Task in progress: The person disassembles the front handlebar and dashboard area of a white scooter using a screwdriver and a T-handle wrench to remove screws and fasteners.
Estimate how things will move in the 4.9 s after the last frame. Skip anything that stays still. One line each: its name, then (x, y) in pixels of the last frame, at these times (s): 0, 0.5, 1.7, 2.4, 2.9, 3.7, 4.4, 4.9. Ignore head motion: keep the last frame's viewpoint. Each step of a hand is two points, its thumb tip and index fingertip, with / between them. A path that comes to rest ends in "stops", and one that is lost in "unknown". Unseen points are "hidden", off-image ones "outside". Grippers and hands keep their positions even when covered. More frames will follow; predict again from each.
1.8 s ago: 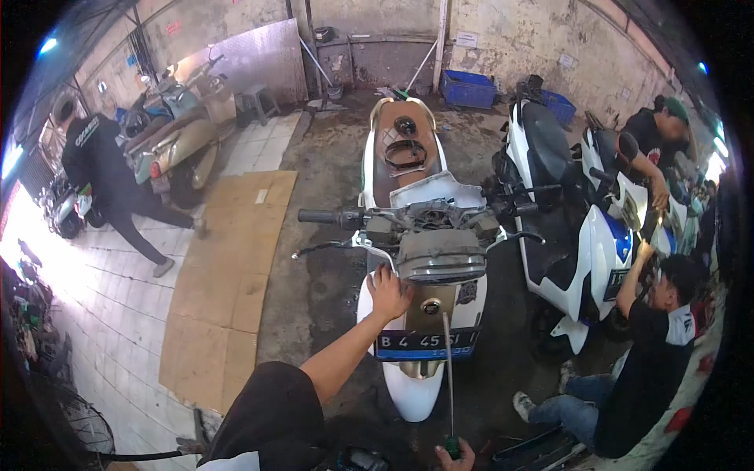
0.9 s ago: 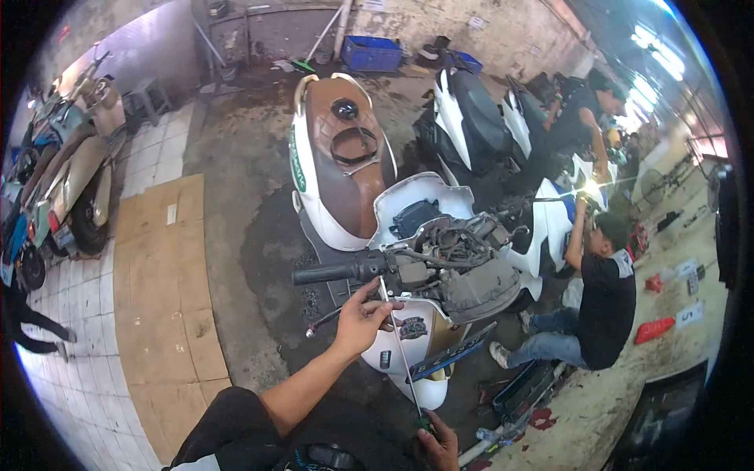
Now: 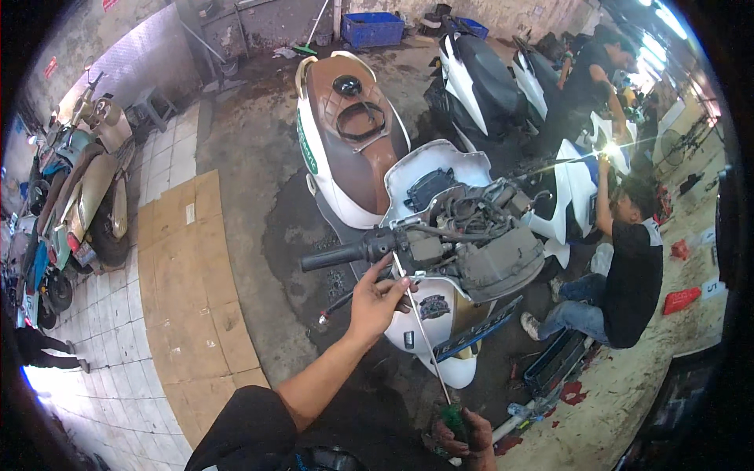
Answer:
long screwdriver with green and black handle: (426, 344) (435, 354) (441, 360) (435, 357) (431, 357) stops
left hand: (407, 282)/(393, 260) (376, 270)/(366, 243) (384, 291)/(377, 269) (425, 316)/(434, 321) (424, 330)/(429, 339) (420, 328)/(431, 330) (423, 328)/(435, 327) (425, 321)/(438, 322)
right hand: (471, 412)/(442, 416) (454, 422)/(450, 410) (460, 434)/(464, 420) (478, 446)/(467, 445) (468, 441)/(461, 437) (462, 447)/(466, 437) (457, 445)/(453, 438) (455, 442)/(463, 431)

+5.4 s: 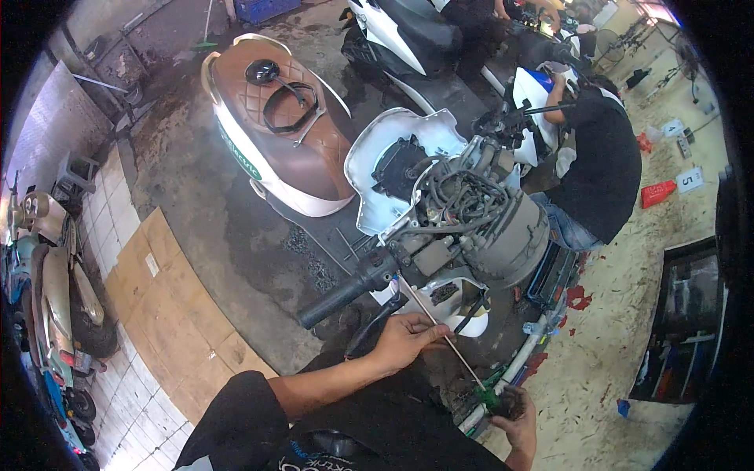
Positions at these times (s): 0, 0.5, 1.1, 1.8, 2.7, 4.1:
left hand: (440, 327)/(445, 324) (440, 328)/(443, 326) (440, 329)/(445, 325) (441, 330)/(444, 325) (403, 295)/(412, 283) (393, 276)/(404, 291)
right hand: (496, 413)/(509, 391) (481, 413)/(501, 387) (479, 404)/(494, 384) (470, 379)/(481, 378) (468, 374)/(472, 366) (457, 366)/(462, 352)

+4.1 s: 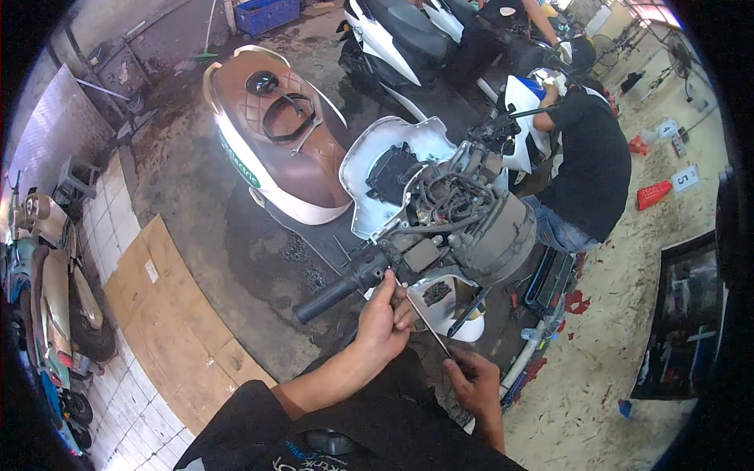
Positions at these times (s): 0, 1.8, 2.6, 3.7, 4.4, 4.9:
long screwdriver with green and black handle: (434, 334) (448, 338) (431, 361) (419, 346) (426, 351) (425, 353)
left hand: (386, 274)/(396, 288) (408, 323)/(417, 316) (415, 312)/(413, 328) (405, 302)/(405, 307) (401, 306)/(407, 311) (399, 304)/(408, 311)
right hand: (450, 362)/(455, 349) (463, 365)/(466, 363) (459, 414)/(455, 399) (454, 379)/(435, 383) (452, 384)/(445, 377) (459, 384)/(442, 385)

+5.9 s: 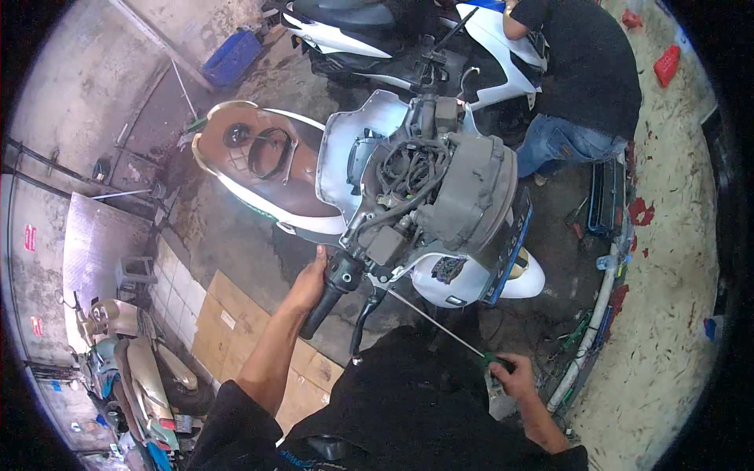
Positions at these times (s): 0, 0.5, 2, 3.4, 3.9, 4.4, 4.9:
left hand: (319, 245)/(339, 265) (300, 256)/(313, 274) (423, 309)/(426, 306) (415, 307)/(419, 308) (415, 306)/(420, 306) stops
right hand: (489, 367)/(491, 360) (508, 360)/(502, 355) (508, 367)/(501, 358) (501, 370)/(504, 357) stops

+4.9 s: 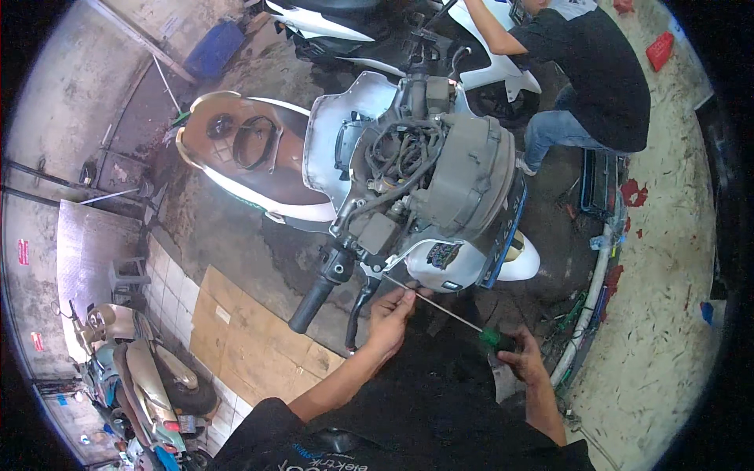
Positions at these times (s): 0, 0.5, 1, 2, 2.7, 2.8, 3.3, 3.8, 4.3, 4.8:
long screwdriver with green and black handle: (452, 314) (446, 307) (448, 314) (443, 312) (445, 303) (445, 303) (455, 332) (434, 336) stops
left hand: (414, 294)/(418, 290) (411, 291)/(418, 290) (370, 322)/(358, 306) (355, 275)/(317, 250) (345, 273)/(319, 242) (348, 271)/(322, 238) (350, 289)/(329, 247) (341, 293)/(323, 250) stops
right hand: (499, 357)/(500, 340) (493, 330)/(491, 314) (498, 339)/(489, 337) (505, 343)/(504, 333) (521, 333)/(515, 321) (522, 332)/(518, 320) (526, 349)/(528, 335) (509, 355)/(503, 349) (507, 363)/(503, 349) (509, 362)/(508, 348)

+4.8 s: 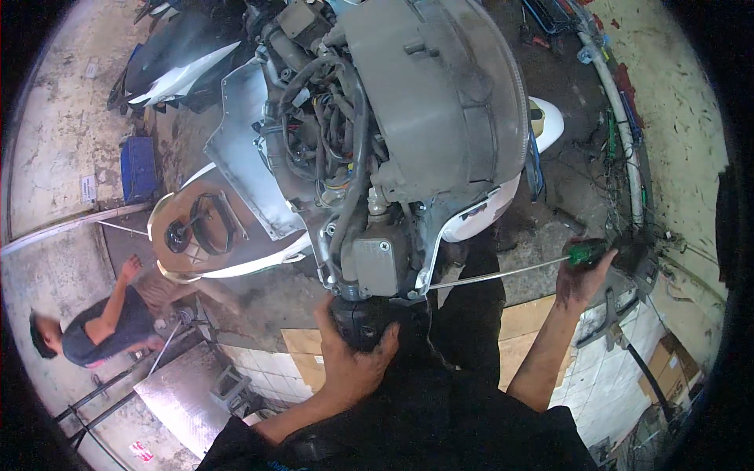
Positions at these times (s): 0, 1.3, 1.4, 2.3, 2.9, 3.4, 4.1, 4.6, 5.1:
long screwdriver with green and black handle: (521, 270) (514, 255) (515, 255) (514, 256) (515, 258) (516, 256) (516, 255) (516, 257) (515, 263)

